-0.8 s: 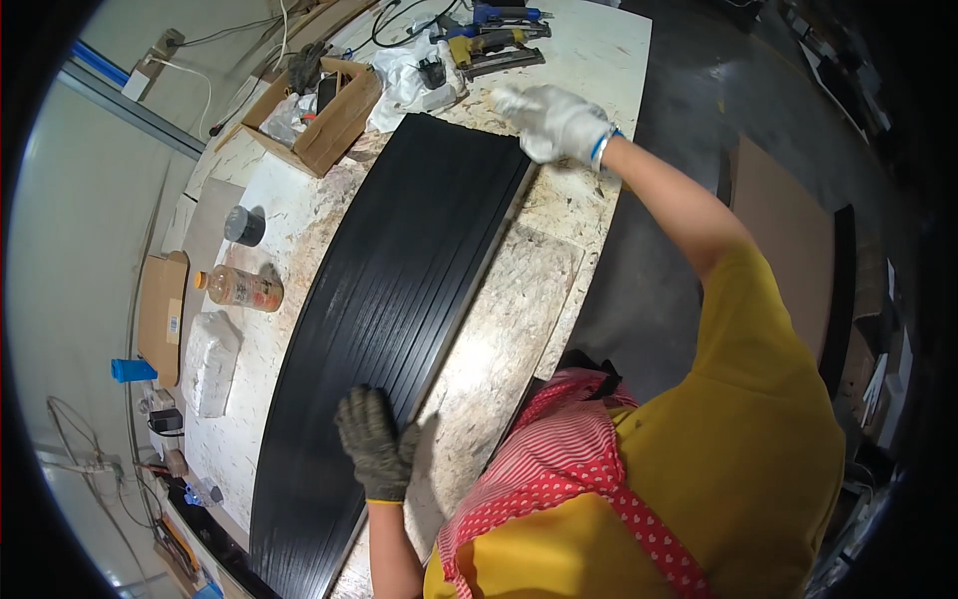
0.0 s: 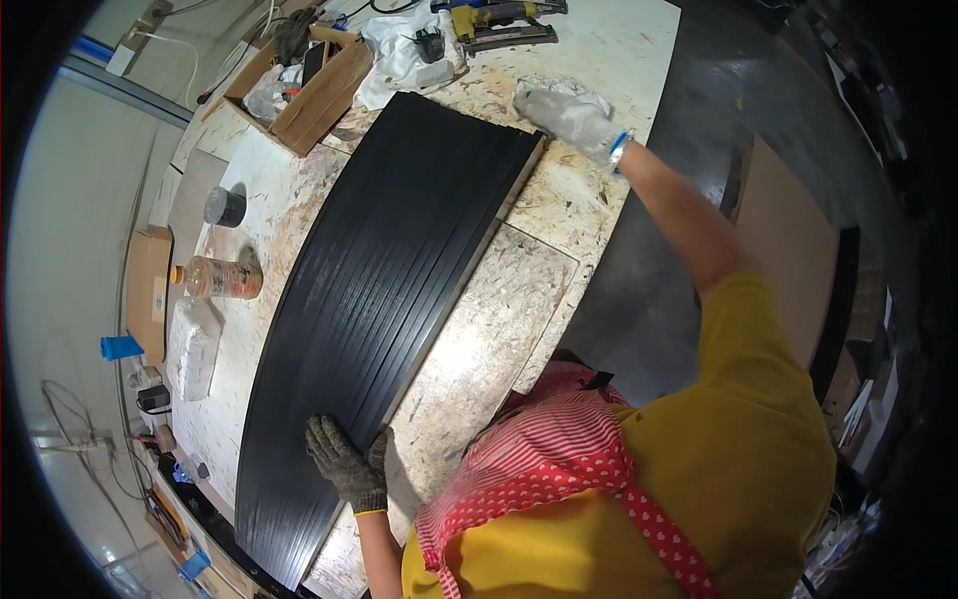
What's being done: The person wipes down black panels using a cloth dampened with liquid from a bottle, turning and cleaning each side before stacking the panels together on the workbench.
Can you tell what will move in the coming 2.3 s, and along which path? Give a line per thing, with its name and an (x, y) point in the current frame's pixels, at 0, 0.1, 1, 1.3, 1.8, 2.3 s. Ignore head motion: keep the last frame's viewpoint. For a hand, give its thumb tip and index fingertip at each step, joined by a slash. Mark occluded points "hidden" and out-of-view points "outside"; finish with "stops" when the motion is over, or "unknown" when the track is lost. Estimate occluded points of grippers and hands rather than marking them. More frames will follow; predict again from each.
bunch of narrow black panels: (410, 326) (410, 326) (417, 328) (414, 328) (414, 335) (408, 388)
right hand: (531, 112)/(521, 99) (526, 119)/(503, 103) (520, 131)/(512, 129) (523, 123)/(512, 122) (513, 115)/(496, 109) (553, 102)/(540, 91)

